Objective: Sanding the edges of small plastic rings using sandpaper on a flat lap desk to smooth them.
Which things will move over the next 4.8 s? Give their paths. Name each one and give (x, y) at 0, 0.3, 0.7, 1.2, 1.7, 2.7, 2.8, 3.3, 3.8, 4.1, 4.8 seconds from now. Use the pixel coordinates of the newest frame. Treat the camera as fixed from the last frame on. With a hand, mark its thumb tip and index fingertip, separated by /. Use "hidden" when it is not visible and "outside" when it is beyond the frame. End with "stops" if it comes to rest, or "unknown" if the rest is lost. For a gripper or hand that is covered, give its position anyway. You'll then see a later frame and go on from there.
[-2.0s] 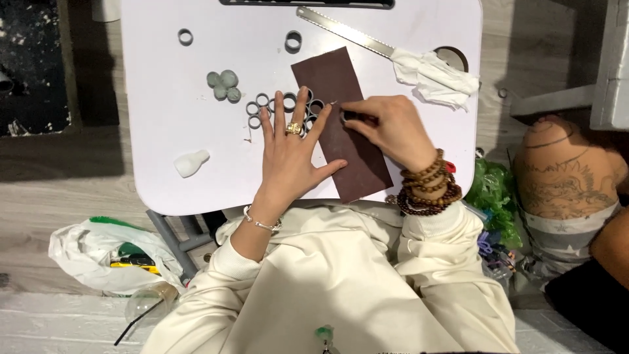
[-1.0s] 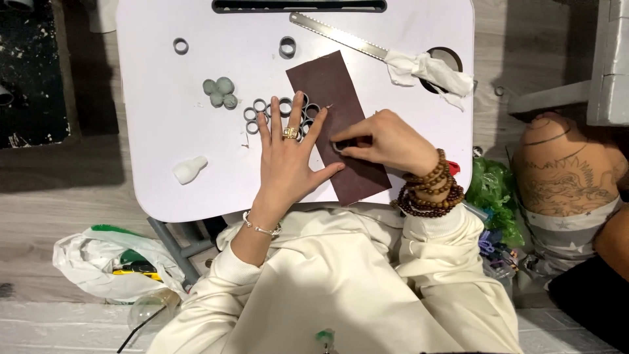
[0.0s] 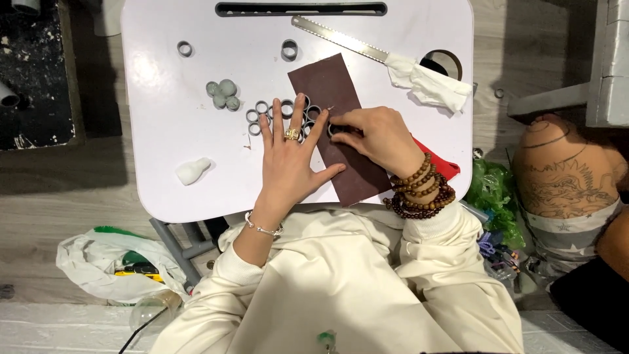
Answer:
small gray plastic ring: (335, 130) (337, 140) (340, 137) (337, 125) (352, 119) (339, 136) (340, 122) (353, 128) (343, 141) (350, 130) (347, 119)
right hand: (338, 138)/(336, 125) (338, 148)/(337, 135) (337, 143)/(340, 129) (336, 133)/(339, 121) (341, 129)/(352, 117) (335, 142)/(341, 131) (336, 132)/(346, 122) (341, 134)/(353, 124) (336, 146)/(343, 133) (337, 137)/(351, 127) (338, 128)/(347, 116)

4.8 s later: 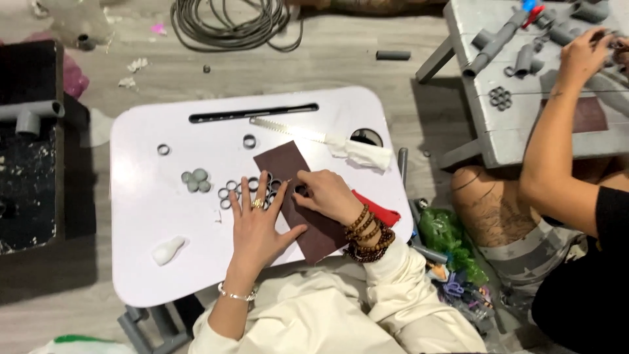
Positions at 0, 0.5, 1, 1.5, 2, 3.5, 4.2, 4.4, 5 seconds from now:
small gray plastic ring: (301, 190) (304, 197) (293, 196) (300, 192) (306, 199) hidden (308, 189) (309, 191) (316, 199)
right hand: (295, 198)/(301, 188) (298, 207)/(301, 194) (293, 201)/(296, 193) (294, 199)/(303, 189) (301, 205)/(311, 197) (360, 106)/(356, 94) (307, 194)/(307, 180) (309, 192)/(306, 182) (312, 204)/(314, 198)

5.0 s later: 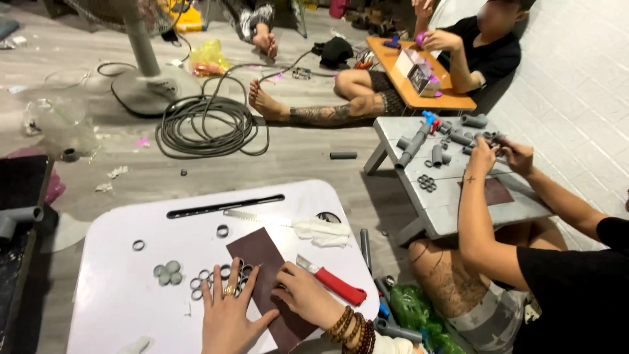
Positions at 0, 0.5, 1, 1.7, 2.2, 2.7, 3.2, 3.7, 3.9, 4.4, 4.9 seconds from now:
small gray plastic ring: (280, 286) (280, 282) (278, 286) (275, 282) (279, 289) (279, 277) (280, 272) (278, 275) (278, 291) stops
right hand: (276, 292)/(278, 286) (281, 288)/(277, 273) (280, 296)/(277, 285) (274, 291)/(277, 280) (276, 296)/(280, 286) (275, 284)/(278, 274) (277, 280)/(281, 270) (276, 281)/(282, 274) (275, 296)/(281, 287) stops

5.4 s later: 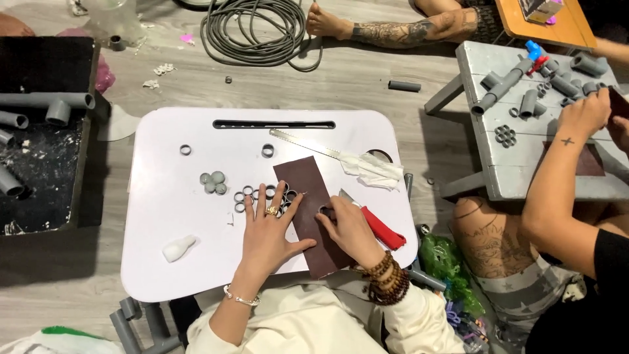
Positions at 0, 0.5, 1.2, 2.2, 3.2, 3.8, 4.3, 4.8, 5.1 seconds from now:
small gray plastic ring: (324, 211) (321, 209) (315, 224) (324, 223) (318, 207) (308, 221) stops
right hand: (318, 215)/(326, 211) (316, 213)/(323, 210) (308, 226)/(318, 222) (315, 228)/(326, 222) (313, 210)/(321, 207) (376, 136)/(376, 108) (425, 81)/(424, 80) (376, 90)/(370, 71) (320, 193)/(322, 184)

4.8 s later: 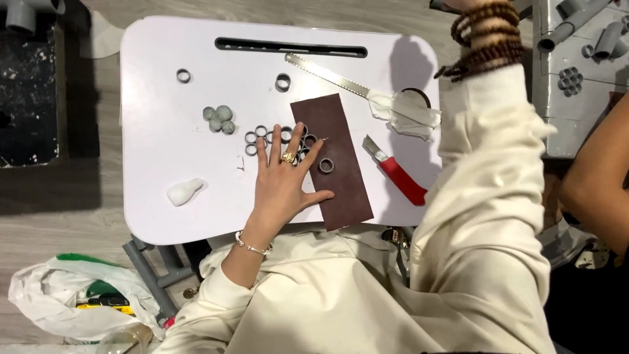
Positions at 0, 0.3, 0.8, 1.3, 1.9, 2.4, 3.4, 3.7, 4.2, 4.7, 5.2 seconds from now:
small gray plastic ring: (325, 165) (325, 165) (341, 158) (339, 163) (337, 152) (331, 161) (331, 174) (334, 156) (331, 169) (337, 172) (341, 161)
right hand: (437, 4)/outside (348, 137)/(351, 126) (338, 165)/(340, 151) (337, 169)/(342, 161) (337, 159)/(340, 150) (330, 167)/(333, 157) (328, 178)/(333, 169) (330, 164)/(335, 156) (327, 174)/(332, 164) (332, 178)/(339, 170) (334, 166)/(340, 159)

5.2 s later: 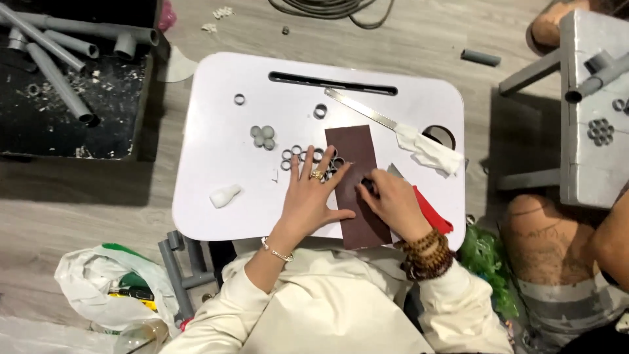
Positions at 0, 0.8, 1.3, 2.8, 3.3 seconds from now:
small gray plastic ring: (367, 184) (363, 177) (359, 185) (357, 187) (363, 199)
right hand: (359, 188)/(365, 181) (357, 185)/(363, 176) (354, 189)/(360, 180) (354, 191)/(359, 183) (356, 200)/(361, 192)

